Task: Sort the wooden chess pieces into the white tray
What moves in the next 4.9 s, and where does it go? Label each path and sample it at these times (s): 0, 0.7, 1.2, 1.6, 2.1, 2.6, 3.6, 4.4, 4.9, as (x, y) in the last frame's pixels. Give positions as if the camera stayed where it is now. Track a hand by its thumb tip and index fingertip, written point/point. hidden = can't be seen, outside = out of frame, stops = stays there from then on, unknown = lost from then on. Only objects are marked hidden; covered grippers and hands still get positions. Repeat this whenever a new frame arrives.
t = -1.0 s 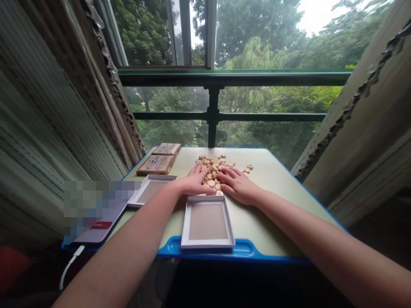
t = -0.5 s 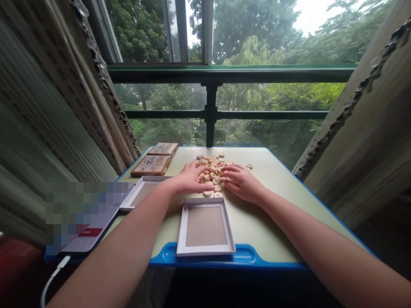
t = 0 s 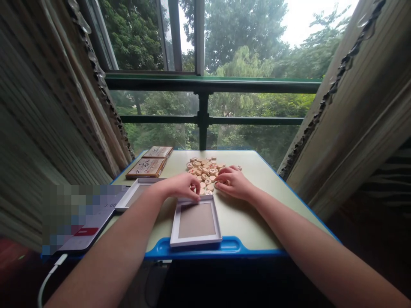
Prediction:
white square tray: (196, 221) (212, 212) stops
left hand: (201, 202)/(197, 196) (202, 179)/(200, 183) (204, 182)/(204, 173) (201, 177)/(203, 170) (196, 177)/(198, 177) (198, 178)/(197, 181) (195, 174)/(198, 176) (189, 187)/(192, 185) (194, 183)/(197, 182)
right hand: (216, 184)/(214, 182) (218, 179)/(214, 181) (220, 174)/(215, 172) (222, 172)/(218, 173) (226, 172)/(220, 172) (218, 179)/(220, 181) (221, 182)/(217, 186) (224, 178)/(224, 179) (223, 173)/(225, 181)

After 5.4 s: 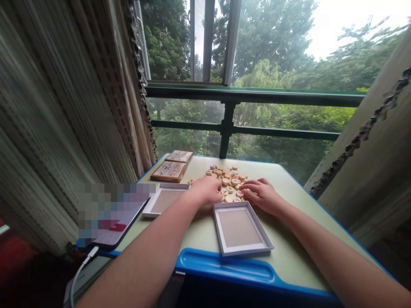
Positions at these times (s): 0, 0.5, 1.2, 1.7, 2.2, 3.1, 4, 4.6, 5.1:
left hand: (218, 195)/(219, 193) (228, 193)/(226, 192) (222, 189)/(224, 191) (221, 188)/(225, 186) (226, 187)/(231, 186) (230, 188)/(226, 191) (230, 189)/(227, 192) (230, 189)/(226, 191) (230, 189)/(227, 187)
right hand: (243, 189)/(238, 190) (240, 191)/(236, 190) (240, 192)/(234, 192) (241, 192)/(238, 185) (246, 188)/(242, 191) (244, 192)/(241, 193) (247, 188)/(244, 187) (247, 187)/(244, 182) (248, 187)/(249, 186)

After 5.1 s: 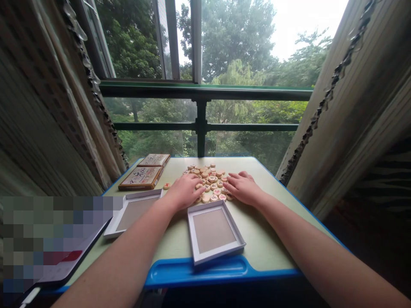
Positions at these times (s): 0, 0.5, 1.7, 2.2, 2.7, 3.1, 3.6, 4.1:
right hand: (223, 182)/(225, 182) (234, 177)/(234, 180) (225, 180)/(225, 179) (223, 185)/(224, 178) (228, 184)/(227, 186) (225, 187)/(225, 188) (224, 185)/(223, 180) (228, 183)/(226, 181)

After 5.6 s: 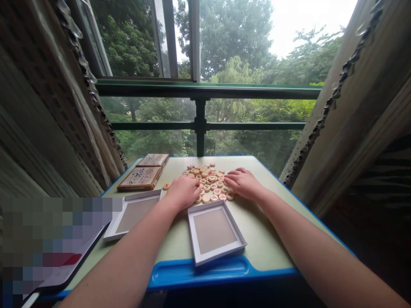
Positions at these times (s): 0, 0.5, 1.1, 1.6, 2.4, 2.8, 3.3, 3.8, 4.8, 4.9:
left hand: (200, 187)/(199, 190) (200, 187)/(200, 189) (200, 187)/(200, 189) (200, 187)/(200, 189) (199, 185)/(199, 189) (199, 186)/(199, 188) (202, 183)/(199, 189) (194, 186)/(201, 187) (192, 189)/(201, 188) (191, 189)/(201, 188)
right hand: (225, 179)/(223, 180) (229, 178)/(227, 180) stops

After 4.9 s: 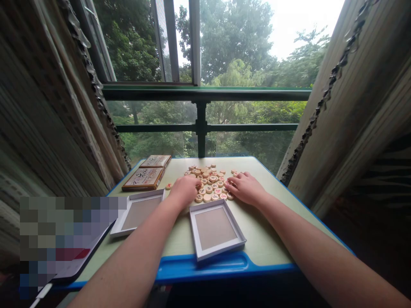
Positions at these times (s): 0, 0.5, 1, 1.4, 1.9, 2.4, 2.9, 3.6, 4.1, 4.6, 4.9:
left hand: (192, 189)/(201, 188) (193, 188)/(201, 188) (197, 187)/(201, 189) (196, 187)/(201, 189) (195, 187)/(201, 188) (195, 187)/(200, 189) (195, 187)/(201, 189) (199, 186)/(201, 189) stops
right hand: (225, 183)/(228, 183) (229, 182)/(231, 179) (232, 181)/(232, 180) (234, 180)/(232, 179) (238, 186)/(234, 186) (231, 184)/(231, 188) (237, 182)/(233, 183) (241, 187)/(236, 184) (239, 184)/(235, 183) (213, 201)/(206, 199) (210, 205)/(206, 201)

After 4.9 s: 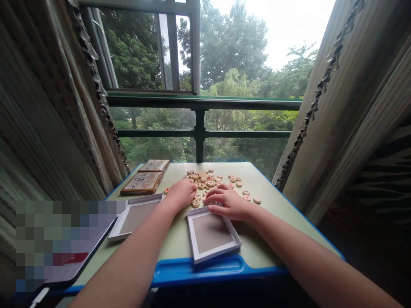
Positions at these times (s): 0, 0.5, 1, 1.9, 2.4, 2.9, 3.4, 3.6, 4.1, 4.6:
right hand: (208, 208)/(204, 205) (210, 200)/(206, 201) stops

